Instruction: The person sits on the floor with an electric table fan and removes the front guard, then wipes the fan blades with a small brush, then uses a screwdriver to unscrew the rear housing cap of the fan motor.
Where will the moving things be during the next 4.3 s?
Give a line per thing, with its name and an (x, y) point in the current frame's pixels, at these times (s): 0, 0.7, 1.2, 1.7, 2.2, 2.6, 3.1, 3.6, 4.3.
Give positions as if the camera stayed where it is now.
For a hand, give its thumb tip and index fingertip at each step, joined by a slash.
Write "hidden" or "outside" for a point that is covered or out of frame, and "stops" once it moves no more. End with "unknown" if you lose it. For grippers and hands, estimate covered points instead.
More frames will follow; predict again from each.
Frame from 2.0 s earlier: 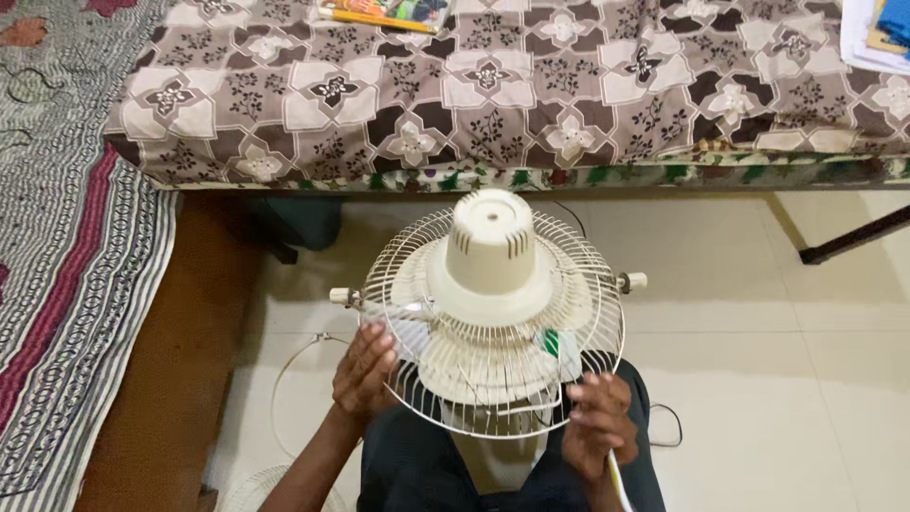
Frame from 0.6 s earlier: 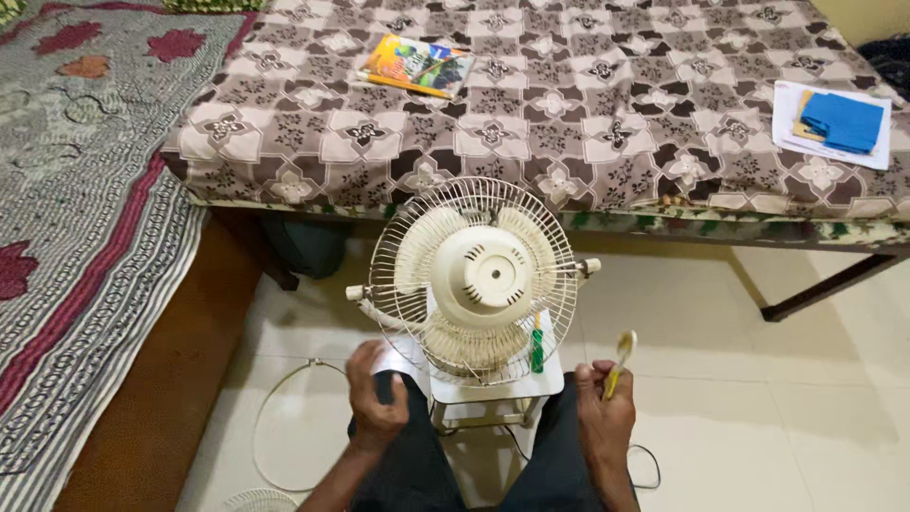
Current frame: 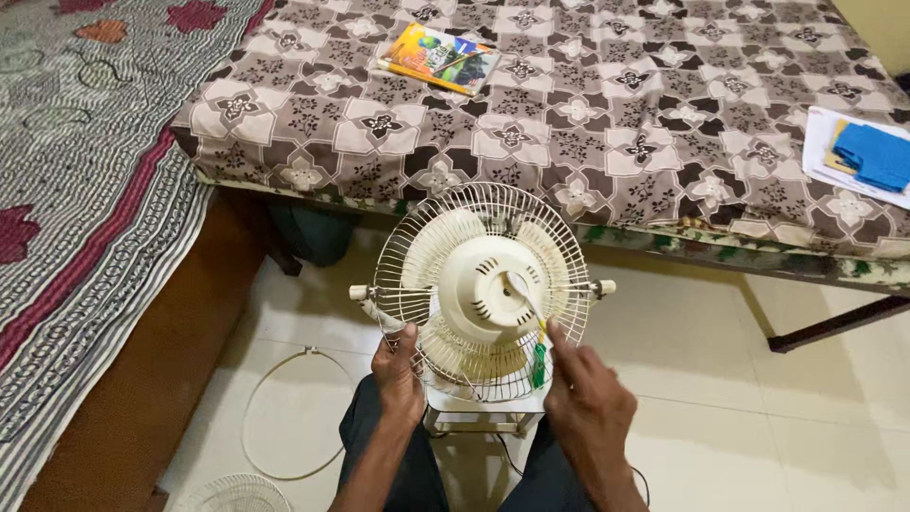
yellow and white toothbrush: (540, 320) (544, 335) (562, 293) (558, 320) (542, 367) (497, 364) (456, 358) (451, 297) (446, 323)
left hand: (409, 330)/(409, 329) (421, 347)/(418, 343) (425, 349)/(420, 348) (421, 353)/(420, 344) (423, 350)/(420, 344) (428, 341)/(426, 344) (451, 365)/(459, 359) (441, 308)/(441, 318) (429, 322)/(418, 338)
right hand: (555, 365)/(555, 324) (572, 365)/(549, 316) (588, 325)/(571, 286) (599, 360)/(554, 306) (576, 398)/(545, 358) (510, 392)/(512, 363) (458, 379)/(467, 361) (524, 310)/(536, 273) (525, 317)/(526, 285)

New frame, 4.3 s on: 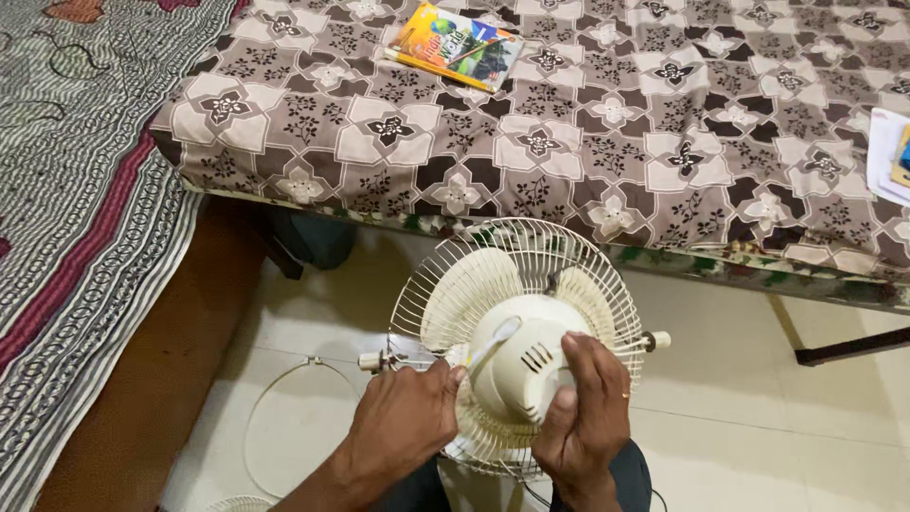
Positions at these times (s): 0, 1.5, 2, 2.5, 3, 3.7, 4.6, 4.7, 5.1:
yellow and white toothbrush: (468, 364) (455, 459) outside outside (620, 393) (551, 408) (557, 395) stops
green-handled screwdriver: (566, 404) (566, 404) (566, 404) (566, 404) (565, 410) outside outside outside outside
left hand: (449, 365)/(435, 380) (443, 465)/(440, 485) (508, 495)/(526, 485) (452, 504)/(450, 494) (548, 451)/(520, 414) outside outside outside outside/(388, 482)
right hand: (570, 380)/(570, 338) (571, 375)/(573, 328) outside/(519, 507) (868, 498)/(832, 484) (597, 402)/(593, 404) (532, 436)/(543, 433) (588, 420)/(592, 412) (597, 425)/(600, 416) (641, 420)/(633, 411)

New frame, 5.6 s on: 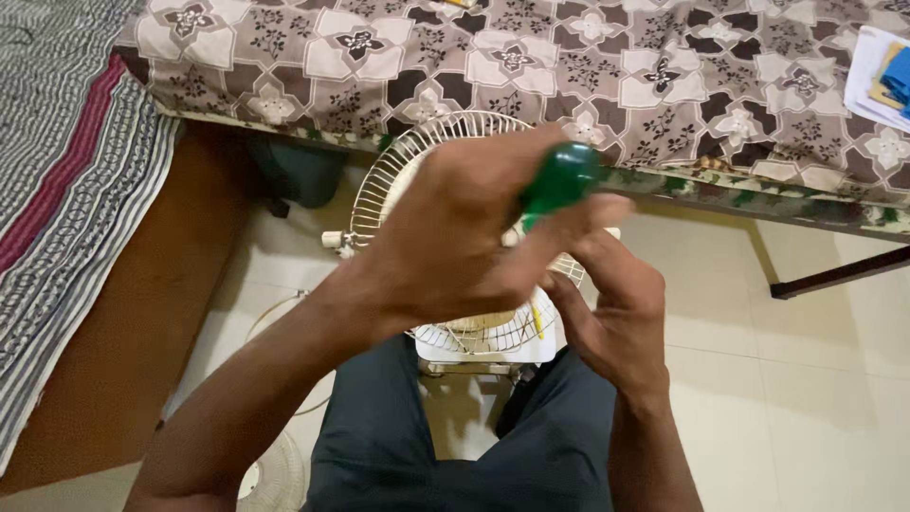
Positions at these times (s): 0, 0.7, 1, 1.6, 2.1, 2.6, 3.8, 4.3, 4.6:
green-handled screwdriver: (547, 192) (541, 240) (556, 252) (536, 254) (548, 261) (555, 257) (549, 256) (539, 249) (539, 245)
left hand: (600, 223)/(557, 221) (584, 268)/(596, 225) (572, 275)/(614, 234) (525, 253)/(592, 229) (539, 257)/(599, 241) (539, 252)/(607, 235) (546, 266)/(574, 228) (548, 264)/(562, 223) (540, 263)/(569, 227)
right hand: (551, 277)/(558, 243) (545, 258)/(558, 253) (563, 255)/(568, 254) (538, 247)/(554, 244) (550, 246)/(559, 237) (546, 242)/(559, 231) (546, 297)/(609, 215) (540, 264)/(568, 204) (538, 265)/(580, 196)

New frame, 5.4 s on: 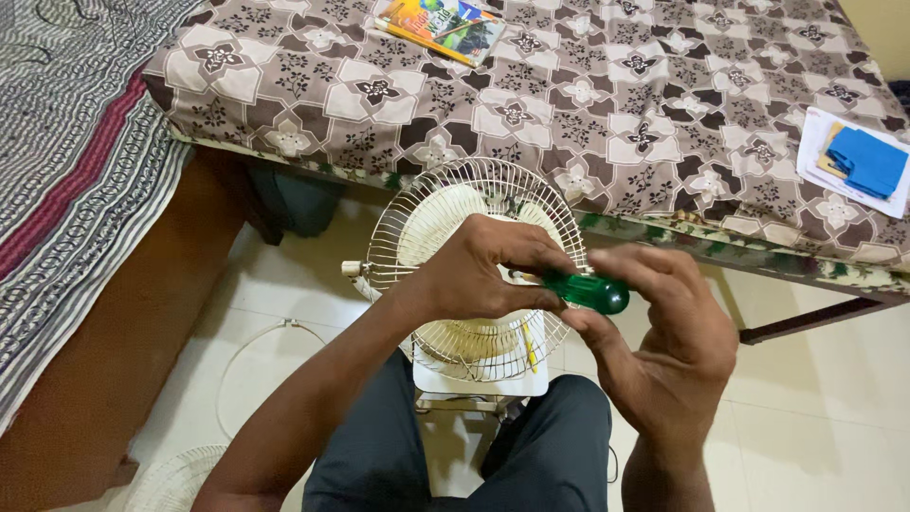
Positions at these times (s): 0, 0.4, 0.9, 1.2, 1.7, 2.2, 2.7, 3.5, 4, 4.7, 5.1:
left hand: (560, 311)/(576, 276) (564, 313)/(577, 272) (532, 283)/(553, 267) (538, 287)/(552, 268) (540, 283)/(549, 265) (543, 287)/(555, 263) (534, 282)/(545, 269) (517, 251)/(543, 245) (519, 254)/(547, 246) (512, 252)/(538, 247) (511, 253)/(536, 247)
right hand: (571, 307)/(607, 261) (570, 300)/(594, 260) (569, 301)/(591, 259) (580, 300)/(596, 257) (569, 301)/(607, 253) (581, 289)/(605, 249) (574, 294)/(612, 263) (583, 293)/(626, 261) (592, 292)/(629, 257) (601, 293)/(618, 259) (582, 292)/(615, 269)

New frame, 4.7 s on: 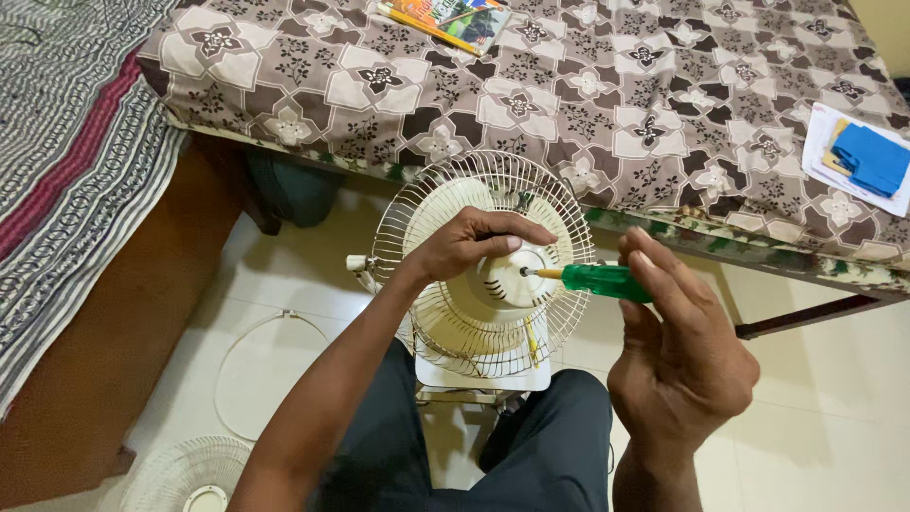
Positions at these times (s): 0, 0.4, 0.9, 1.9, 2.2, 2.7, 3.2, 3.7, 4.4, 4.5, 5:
right hand: (615, 293)/(636, 259) (596, 290)/(633, 269) (584, 298)/(625, 272) (590, 301)/(623, 289) (589, 304)/(626, 302) (599, 295)/(644, 271) (605, 285)/(646, 269) (605, 279)/(649, 266) (595, 276)/(643, 267) (593, 280)/(644, 272) (624, 269)/(661, 247)

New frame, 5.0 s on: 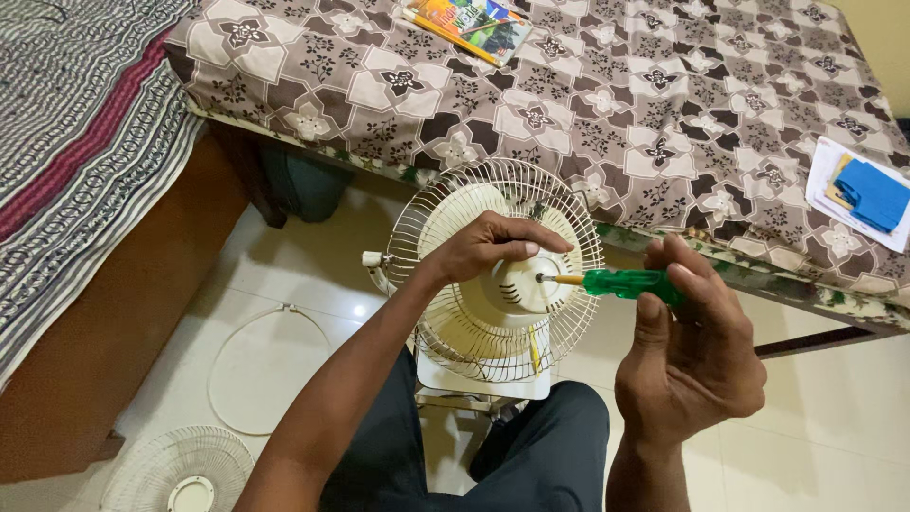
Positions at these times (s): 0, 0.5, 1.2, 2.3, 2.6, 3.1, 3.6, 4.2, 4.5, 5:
left hand: (534, 254)/(561, 248) (532, 253)/(559, 248) (532, 253)/(558, 247) (532, 251)/(550, 254) (531, 253)/(550, 255) (532, 252)/(551, 255) (532, 251)/(551, 254) (531, 250)/(551, 253) (530, 268)/(552, 249) (544, 321)/(535, 237)
right hand: (645, 286)/(683, 267) (638, 287)/(677, 270) (633, 287)/(670, 271) (634, 281)/(661, 278) (644, 280)/(660, 269) (637, 283)/(659, 280) (631, 284)/(654, 283) (634, 279)/(649, 268) (612, 295)/(648, 274) (610, 297)/(644, 281)

